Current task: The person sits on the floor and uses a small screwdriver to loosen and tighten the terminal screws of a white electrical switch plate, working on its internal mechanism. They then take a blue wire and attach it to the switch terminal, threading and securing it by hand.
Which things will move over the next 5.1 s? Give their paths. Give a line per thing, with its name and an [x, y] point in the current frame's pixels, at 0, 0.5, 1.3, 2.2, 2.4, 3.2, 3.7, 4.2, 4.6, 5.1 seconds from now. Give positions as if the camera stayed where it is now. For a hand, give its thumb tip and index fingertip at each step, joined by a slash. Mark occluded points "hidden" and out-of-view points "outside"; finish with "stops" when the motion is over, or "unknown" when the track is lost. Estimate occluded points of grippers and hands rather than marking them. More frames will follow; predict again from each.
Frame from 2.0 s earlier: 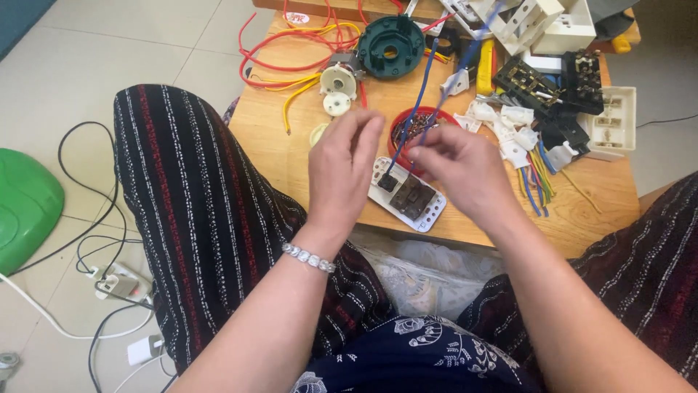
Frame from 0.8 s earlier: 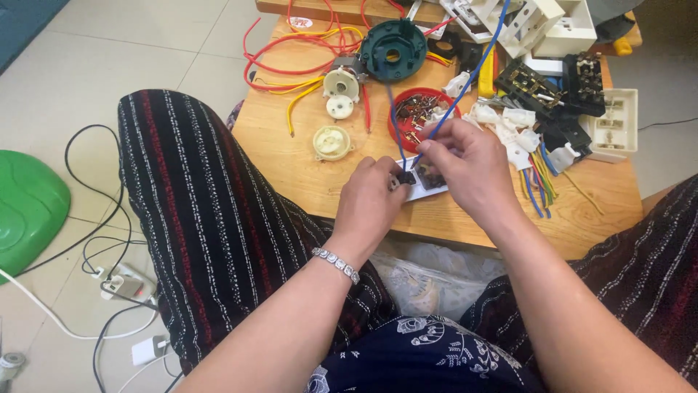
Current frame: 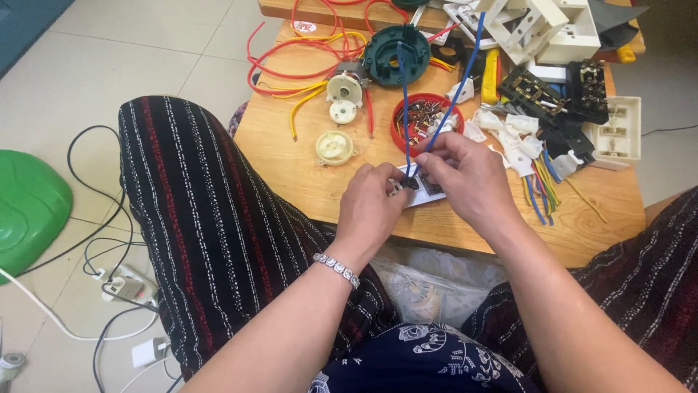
blue wire: [461, 86] [444, 96] [464, 101] [500, 114] [493, 113] [497, 103] [496, 102] [502, 101] [497, 107] [494, 100]
left hand: [408, 196]/[399, 180] [407, 193]/[399, 180] [405, 192]/[399, 179] [405, 176]/[399, 161] [423, 175]/[412, 162] [411, 170]/[408, 173] [409, 172]/[410, 173] [401, 171]/[407, 176] [399, 160]/[410, 175] [408, 172]/[407, 184]
right hand: [425, 162]/[419, 154] [422, 168]/[417, 163] [427, 167]/[422, 159] [455, 132]/[454, 134] [446, 138]/[444, 140] [436, 145]/[433, 142] [435, 144]/[434, 141] [425, 144]/[424, 139] [438, 141]/[434, 137] [430, 146]/[429, 141]

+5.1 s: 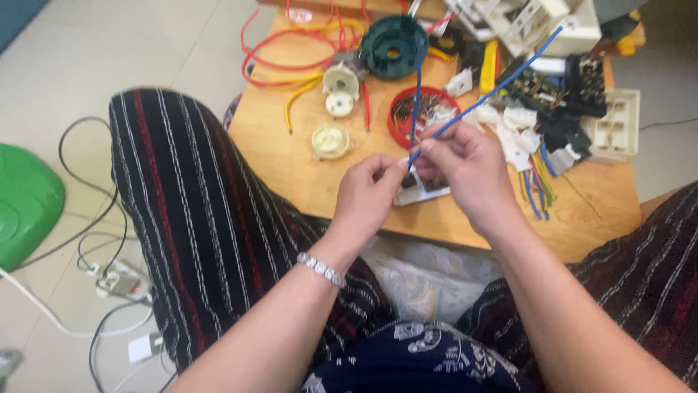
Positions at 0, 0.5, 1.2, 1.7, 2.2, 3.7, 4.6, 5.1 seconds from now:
blue wire: [491, 94] [476, 109] [491, 95] [478, 113] [357, 145] [449, 142] [433, 160] [435, 161]
left hand: [404, 168]/[404, 181] [403, 172]/[410, 177] [411, 194]/[402, 174] [413, 167]/[394, 168] [410, 151]/[401, 144] [434, 165]/[434, 152] [422, 167]/[423, 172] [423, 167]/[425, 171]
right hand: [427, 141]/[426, 137] [429, 144]/[427, 137] [435, 152]/[435, 143] [445, 146]/[447, 140] [425, 163]/[415, 142] [495, 129]/[486, 131] [448, 154]/[446, 146] [451, 156]/[448, 153]

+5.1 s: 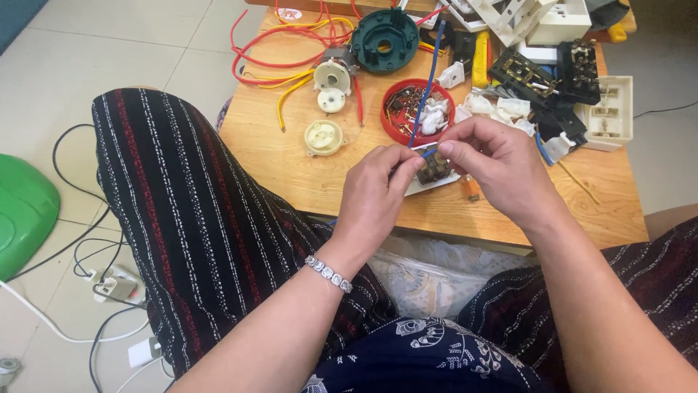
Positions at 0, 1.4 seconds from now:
right hand: [445, 148]/[443, 145] [463, 130]/[458, 136]

